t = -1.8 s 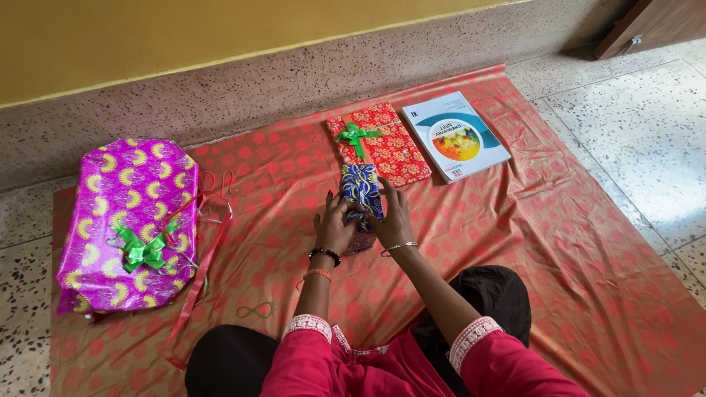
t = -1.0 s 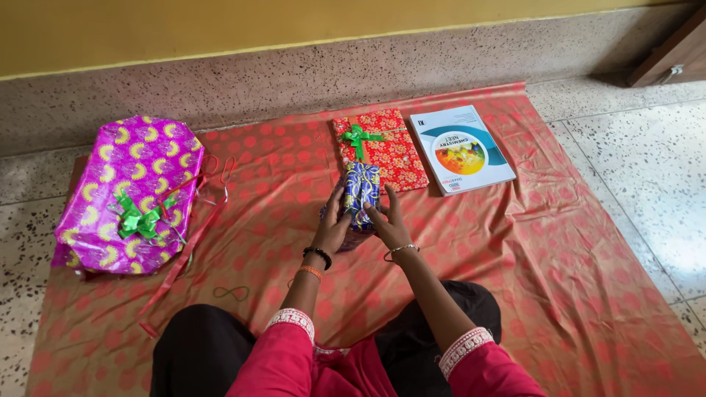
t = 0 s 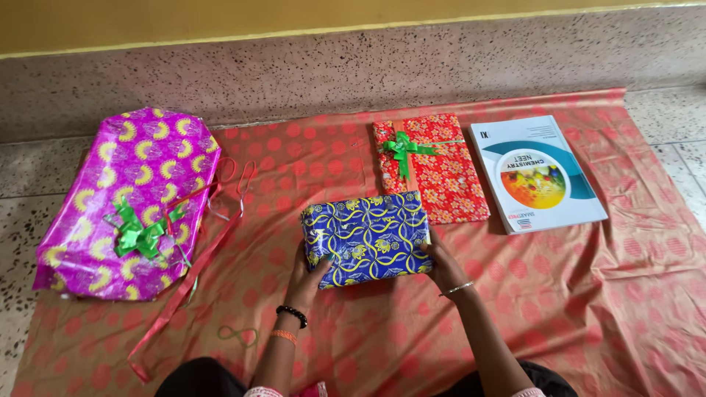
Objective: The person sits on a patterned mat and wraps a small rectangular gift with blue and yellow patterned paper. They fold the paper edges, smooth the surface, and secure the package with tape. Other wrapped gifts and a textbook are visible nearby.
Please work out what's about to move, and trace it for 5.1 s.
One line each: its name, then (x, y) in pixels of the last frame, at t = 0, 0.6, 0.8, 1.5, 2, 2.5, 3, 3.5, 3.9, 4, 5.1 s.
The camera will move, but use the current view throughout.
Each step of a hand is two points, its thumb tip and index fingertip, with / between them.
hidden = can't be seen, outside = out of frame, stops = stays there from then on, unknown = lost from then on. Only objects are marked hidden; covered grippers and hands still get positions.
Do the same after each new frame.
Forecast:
blue and yellow wrapped gift: (366, 239) (351, 215) (349, 210) (351, 200) (354, 228) (355, 222) (358, 215) (357, 207) (354, 204) (355, 205) (373, 251)
left hand: (329, 258)/(315, 232) (315, 232)/(303, 216) (314, 222)/(306, 211) (302, 213)/(296, 198) (312, 236)/(304, 222) (312, 235)/(306, 218) (318, 228)/(306, 207) (317, 226)/(306, 205) (317, 225)/(305, 206) (316, 224)/(308, 209) (339, 262)/(321, 261)
right hand: (422, 245)/(415, 222) (398, 236)/(408, 205) (396, 238)/(405, 205) (392, 230)/(406, 197) (382, 257)/(409, 222) (386, 254)/(411, 221) (393, 246)/(417, 213) (395, 236)/(410, 207) (398, 230)/(411, 205) (402, 224)/(410, 208) (412, 243)/(427, 241)

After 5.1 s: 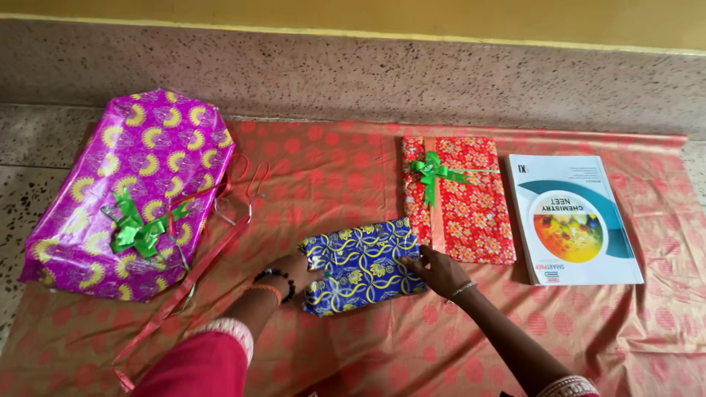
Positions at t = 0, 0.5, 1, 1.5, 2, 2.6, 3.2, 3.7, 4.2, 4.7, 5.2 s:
left hand: (325, 275)/(307, 270) (327, 273)/(316, 272) (318, 258)/(305, 246) (311, 263)/(306, 219) (323, 267)/(320, 237) (314, 247)/(311, 242) (312, 252)/(311, 248) (319, 253)/(325, 234) (371, 315)/(384, 271) stops
right hand: (406, 261)/(422, 258) (416, 253)/(430, 260) (414, 273)/(425, 280) (408, 274)/(418, 241) (399, 280)/(400, 253) (412, 254)/(417, 236) (411, 252)/(407, 229) (411, 249)/(411, 223) (384, 250)/(385, 235) stops

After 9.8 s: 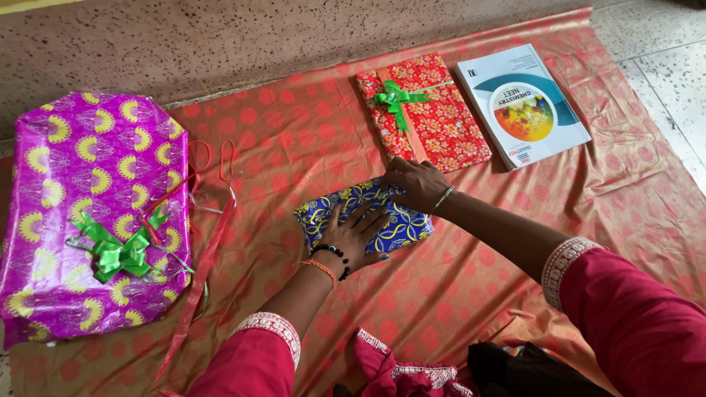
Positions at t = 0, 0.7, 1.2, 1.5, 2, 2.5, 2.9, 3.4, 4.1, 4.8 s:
left hand: (384, 256)/(387, 213) (354, 260)/(357, 218) (380, 252)/(374, 207) (385, 242)/(378, 198) stops
right hand: (393, 201)/(385, 186) (395, 186)/(388, 178) (388, 191)/(389, 185) (387, 193)/(390, 185) (390, 196)/(391, 190) (388, 191)/(393, 186) stops

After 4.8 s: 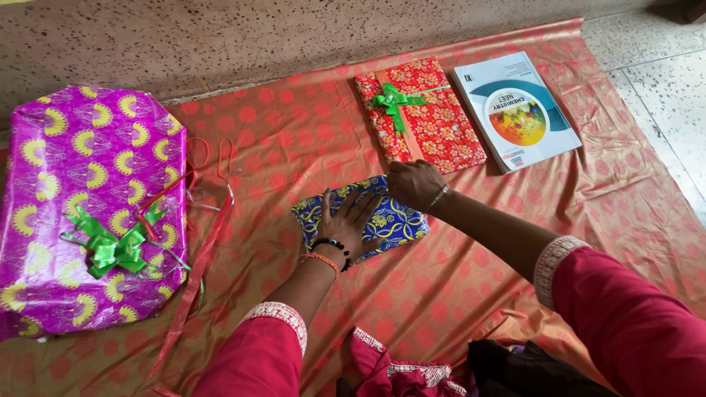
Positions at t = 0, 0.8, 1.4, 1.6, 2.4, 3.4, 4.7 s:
left hand: (382, 241)/(376, 195) (324, 224)/(315, 209) (328, 224)/(323, 210) (329, 225)/(323, 212) (330, 226)/(323, 215) (327, 220)/(323, 212) (340, 216)/(334, 212)
right hand: (387, 188)/(393, 184) (352, 202)/(350, 196) (337, 211)/(340, 194) (338, 208)/(341, 193) (343, 197)/(344, 191) (357, 195)/(355, 191) (352, 199)/(354, 191)

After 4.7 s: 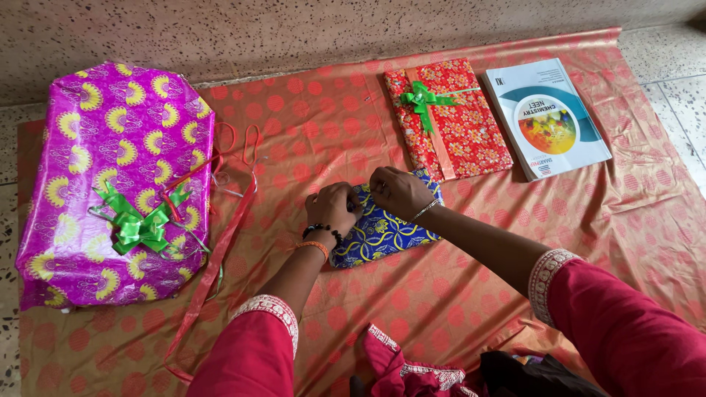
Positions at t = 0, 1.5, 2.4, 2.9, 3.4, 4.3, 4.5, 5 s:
left hand: (359, 208)/(353, 204) (359, 208)/(352, 200) (361, 198)/(348, 192) (357, 197)/(349, 184) (357, 195)/(343, 181) stops
right hand: (373, 192)/(376, 184) (382, 212)/(373, 200) (397, 216)/(372, 203) (402, 217)/(377, 205) (412, 216)/(386, 208) (390, 212)/(365, 198) (403, 214)/(377, 200) (419, 215)/(391, 201)

